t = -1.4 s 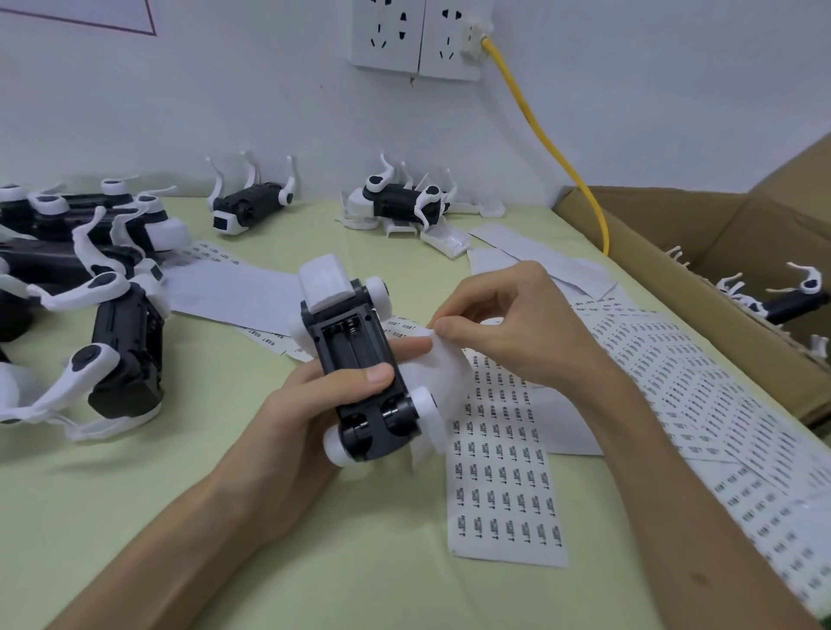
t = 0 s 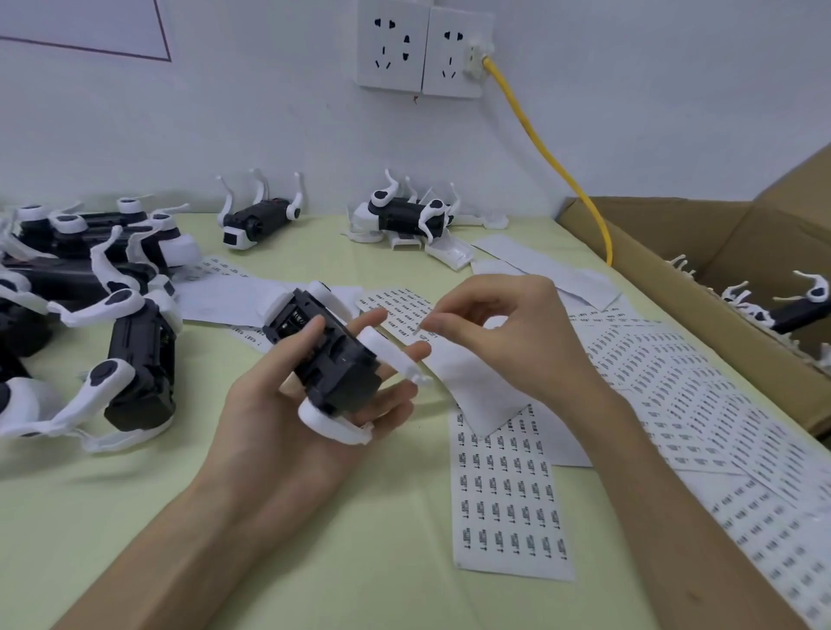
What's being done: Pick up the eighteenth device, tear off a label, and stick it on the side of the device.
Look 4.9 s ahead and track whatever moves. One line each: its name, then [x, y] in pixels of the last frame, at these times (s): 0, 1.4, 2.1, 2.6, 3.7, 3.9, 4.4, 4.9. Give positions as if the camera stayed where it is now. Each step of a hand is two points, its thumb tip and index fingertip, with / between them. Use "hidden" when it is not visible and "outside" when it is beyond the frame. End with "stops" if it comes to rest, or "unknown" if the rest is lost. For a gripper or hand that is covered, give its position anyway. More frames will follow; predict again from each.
black and white robot dog: [327, 357] [316, 351] [318, 350] [314, 348] [361, 271] [384, 249] [392, 248] [403, 243]
small white label: [423, 329] [394, 325] [395, 314] [391, 309] [440, 222] [480, 200] [519, 187] [424, 246]
left hand: [323, 318]/[393, 318] [333, 336]/[373, 316] [336, 343]/[372, 322] [334, 336]/[365, 317] [351, 262]/[395, 260] [385, 251]/[431, 256] [395, 235]/[419, 231] [422, 251]/[445, 257]
right hand: [427, 324]/[434, 325] [401, 325]/[412, 329] [399, 318]/[397, 327] [395, 314]/[385, 324] [376, 326]/[431, 229] [400, 299]/[468, 206] [493, 242]/[509, 202] [447, 316]/[408, 259]

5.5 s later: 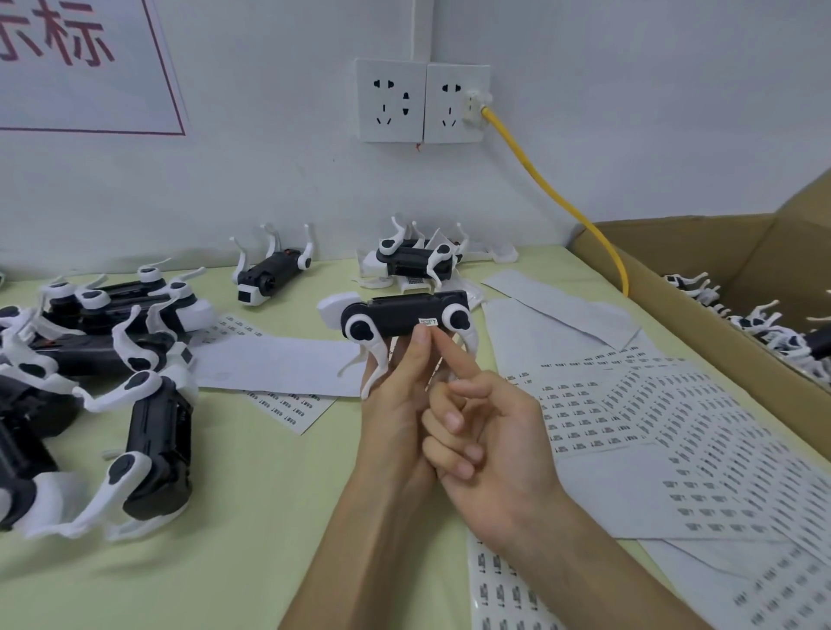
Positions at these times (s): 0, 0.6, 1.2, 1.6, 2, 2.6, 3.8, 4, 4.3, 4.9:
black and white robot dog: [405, 314] [401, 319] [399, 328] [397, 331] [400, 333] [397, 335] stops
small white label: [427, 322] [428, 327] [423, 339] [424, 339] [424, 344] [427, 341] [423, 344] stops
left hand: [444, 324]/[455, 332] [436, 330]/[430, 339] [427, 336]/[420, 346] [428, 336]/[408, 359] [429, 345]/[414, 352] [425, 344]/[412, 357] [427, 344]/[411, 363] [427, 342]/[412, 353] stops
right hand: [448, 390]/[415, 333] [447, 387]/[414, 337] [447, 391]/[411, 346] stops

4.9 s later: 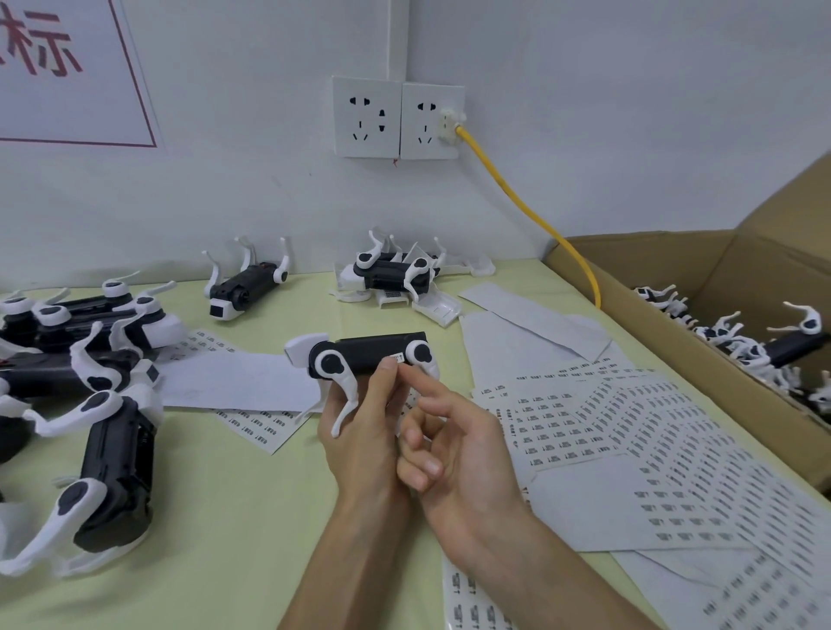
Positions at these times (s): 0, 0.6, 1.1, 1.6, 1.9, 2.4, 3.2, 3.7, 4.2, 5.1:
black and white robot dog: [369, 353] [370, 352] [370, 352] [368, 354] [369, 354] [364, 353] [372, 350] [374, 357] [393, 342] [741, 300]
left hand: [397, 355]/[387, 366] [396, 358]/[387, 378] [393, 361]/[385, 390] [393, 360]/[382, 393] [394, 361]/[383, 396] [390, 368]/[383, 368] [392, 356]/[403, 359] [386, 360]/[403, 362] [399, 352]/[420, 357] [404, 384]/[431, 373]
right hand: [409, 403]/[384, 365] [410, 405]/[385, 368] [409, 405]/[382, 369] [409, 405]/[382, 368] [410, 408]/[384, 370] [447, 401]/[429, 372] [422, 362]/[433, 342] [400, 376]/[413, 344] [411, 385]/[428, 345] [692, 300]/[658, 287]

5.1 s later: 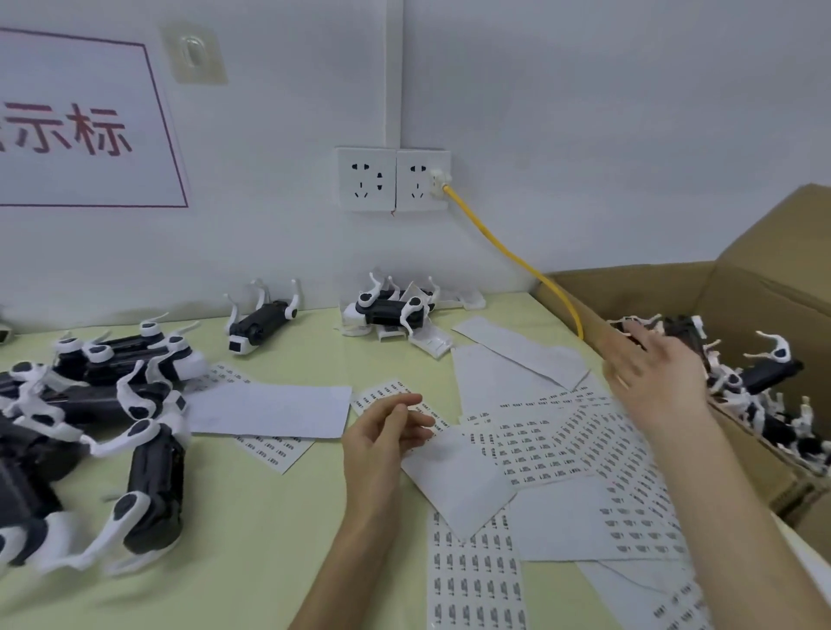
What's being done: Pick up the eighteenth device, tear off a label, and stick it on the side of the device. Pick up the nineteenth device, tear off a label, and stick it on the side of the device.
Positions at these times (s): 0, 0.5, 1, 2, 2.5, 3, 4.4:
black and white robot dog: [683, 338] [649, 354] [649, 354] hidden hidden hidden hidden
black and white robot dog: [156, 486] [141, 455] [183, 480] [339, 452] [336, 449] [352, 457] [360, 459]
half-used label sheet: [441, 461] [441, 461] [441, 461] [415, 395] [382, 418] [388, 425] [404, 434]
left hand: [396, 412]/[418, 403] [218, 462]/[181, 411] [226, 485]/[170, 421] [368, 430]/[377, 415] [379, 436]/[384, 430] [385, 447]/[403, 437] [387, 453]/[409, 443]
right hand: [648, 336]/[621, 323] [462, 396]/[438, 396] [445, 402]/[444, 399] [435, 404]/[447, 361] [405, 424]/[398, 401] [395, 437]/[393, 423] [415, 419]/[409, 421]

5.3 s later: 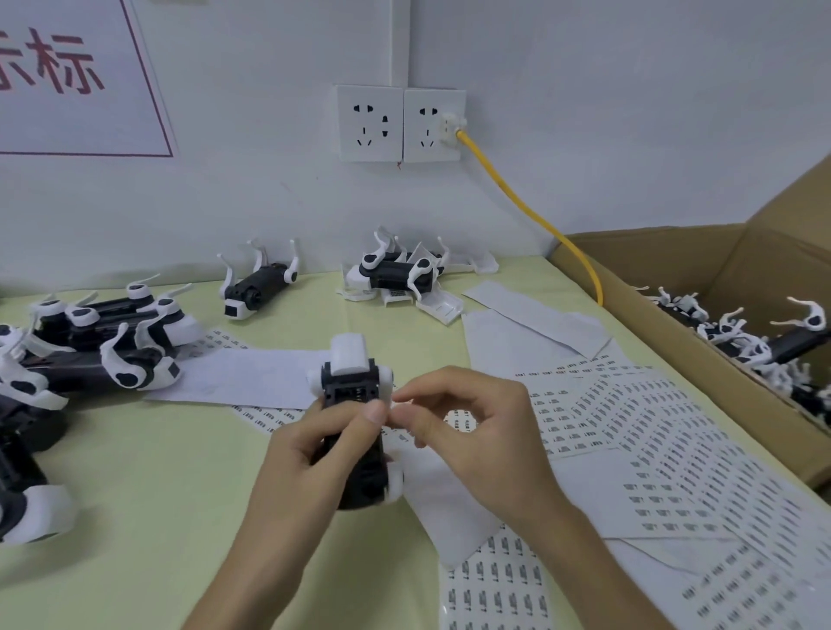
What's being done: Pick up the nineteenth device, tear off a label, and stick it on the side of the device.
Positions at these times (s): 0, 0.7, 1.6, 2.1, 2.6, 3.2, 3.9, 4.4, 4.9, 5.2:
black and white robot dog: [353, 431] [328, 421] [337, 378] [336, 358] [324, 382] [341, 352] [373, 356] [366, 356] [367, 358] [371, 362]
small white label: [390, 405] [378, 406] [404, 325] [430, 313] [411, 320] [384, 350] [399, 362] [392, 365] [391, 365] [396, 371]
left hand: [371, 414]/[404, 427] [372, 426]/[371, 405] [267, 380]/[335, 342] [320, 373]/[373, 371] [306, 391]/[338, 360] [345, 355]/[369, 365] [390, 366]/[402, 370] [398, 378]/[397, 369] [400, 382]/[391, 383] [401, 383]/[390, 389]
right hand: [391, 411]/[396, 402] [383, 413]/[387, 405] [321, 479]/[396, 327] [382, 437]/[421, 324] [386, 439]/[405, 329] [419, 402]/[371, 361] [398, 411]/[387, 367] [403, 405]/[376, 375] [410, 400]/[372, 376] [411, 396]/[376, 380]

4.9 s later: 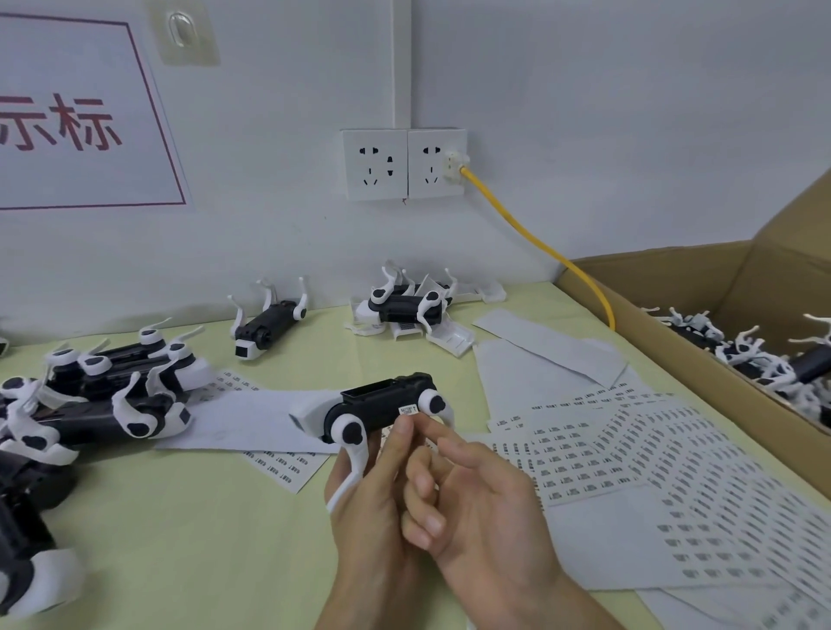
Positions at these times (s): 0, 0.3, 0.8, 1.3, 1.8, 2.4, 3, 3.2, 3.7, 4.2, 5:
black and white robot dog: [383, 401] [387, 405] [410, 413] [408, 416] stops
small white label: [408, 409] [413, 414] [437, 425] [438, 428] stops
left hand: [418, 427]/[408, 426] [419, 427]/[407, 432] [448, 440]/[440, 446] [447, 445]/[441, 448] [445, 442]/[435, 445] [441, 444]/[429, 450] [443, 444]/[435, 448] [452, 444]/[433, 446] [441, 446]/[434, 441] [438, 446]/[432, 436] [444, 446]/[432, 452]
right hand: [431, 447]/[388, 420] [430, 442]/[392, 423] [437, 431]/[447, 460] [437, 431]/[454, 470] [437, 431]/[457, 474] [438, 432]/[463, 483] [437, 436]/[448, 476] [436, 438]/[442, 470] [436, 438]/[436, 465] [438, 438]/[433, 459] [434, 439]/[446, 471]

